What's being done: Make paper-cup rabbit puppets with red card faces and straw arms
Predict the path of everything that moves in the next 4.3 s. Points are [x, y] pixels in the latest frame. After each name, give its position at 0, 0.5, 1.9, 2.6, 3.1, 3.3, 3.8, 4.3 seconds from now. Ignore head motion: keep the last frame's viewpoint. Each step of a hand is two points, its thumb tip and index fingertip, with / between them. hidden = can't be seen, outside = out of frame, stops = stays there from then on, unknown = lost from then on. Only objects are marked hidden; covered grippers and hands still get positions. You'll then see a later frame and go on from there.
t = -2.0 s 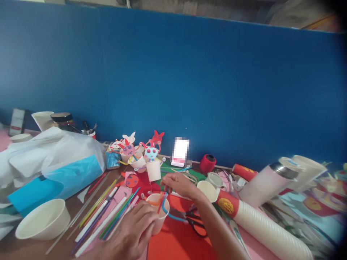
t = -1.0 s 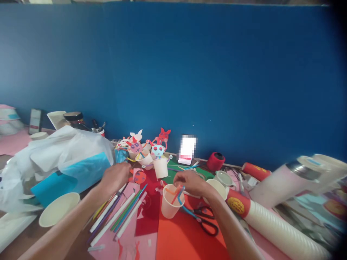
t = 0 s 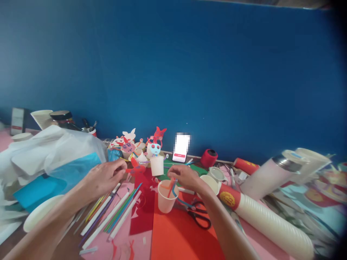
red card rabbit face: [132, 169] [157, 172] [172, 164] [173, 164] [169, 158] [171, 160] stops
left hand: [124, 170]/[124, 175] [150, 165]/[152, 170] [171, 178]/[170, 182] [173, 173]/[170, 180] [171, 168]/[169, 173] [173, 171]/[171, 176] [166, 174]/[167, 177] [170, 171]/[168, 177]
right hand: [170, 174]/[169, 178] [169, 170]/[168, 172] [179, 161]/[182, 166] [179, 162]/[182, 166] [172, 162]/[172, 165] [170, 166]/[171, 168] stops

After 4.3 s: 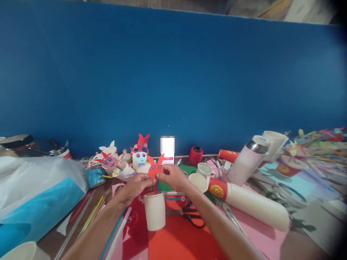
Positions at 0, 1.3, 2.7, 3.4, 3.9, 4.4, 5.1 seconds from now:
left hand: [157, 180]/[157, 186] [158, 179]/[158, 181] [158, 179]/[159, 178] [158, 180]/[159, 179] [157, 181]/[159, 178] [157, 181]/[158, 180] [158, 179]/[160, 177]

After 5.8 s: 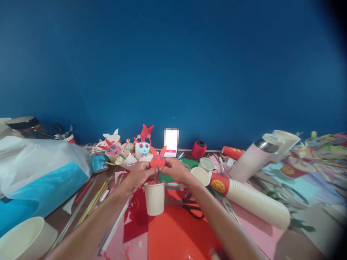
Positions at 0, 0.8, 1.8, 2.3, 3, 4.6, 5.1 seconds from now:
white paper cup with straw arms: [155, 198] [156, 199] [157, 198] [157, 199] [157, 198] [153, 190] [153, 190]
red card rabbit face: [158, 160] [158, 162] [159, 161] [159, 161] [159, 161] [153, 155] [154, 155]
left hand: [160, 171]/[163, 169] [161, 170]/[164, 169] [159, 171]/[162, 171] [159, 171]/[163, 170] [160, 170]/[162, 170] [154, 164]/[152, 168] [154, 165]/[153, 169]
right hand: [161, 170]/[158, 169] [161, 170]/[157, 169] [162, 170]/[159, 169] [162, 170]/[159, 169] [162, 170]/[158, 168] [158, 176]/[153, 178] [159, 175]/[154, 178]

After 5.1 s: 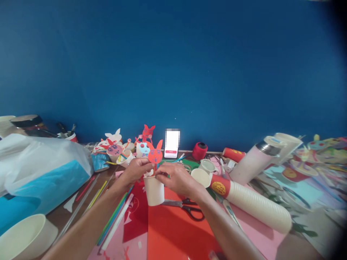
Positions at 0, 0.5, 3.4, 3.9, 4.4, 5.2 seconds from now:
white paper cup with straw arms: [154, 190] [155, 188] [87, 182] [83, 181] [100, 176] [100, 176]
red card rabbit face: [155, 155] [156, 154] [83, 152] [79, 151] [96, 148] [96, 148]
right hand: [160, 175]/[155, 178] [160, 175]/[155, 177] [104, 169]/[99, 171] [112, 172]/[104, 173] [193, 167]/[188, 165] [211, 173]/[208, 160]

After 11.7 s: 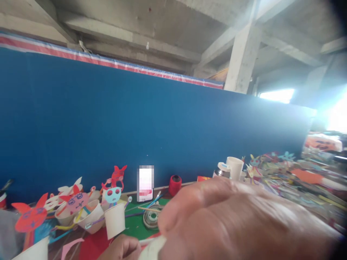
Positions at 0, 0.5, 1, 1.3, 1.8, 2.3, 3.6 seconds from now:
white thermos lid: hidden [219, 158] [227, 163] [221, 167] [224, 168] stops
empty white paper cup: hidden [175, 224] [175, 224] [175, 224] [175, 224] [175, 224] [181, 200]

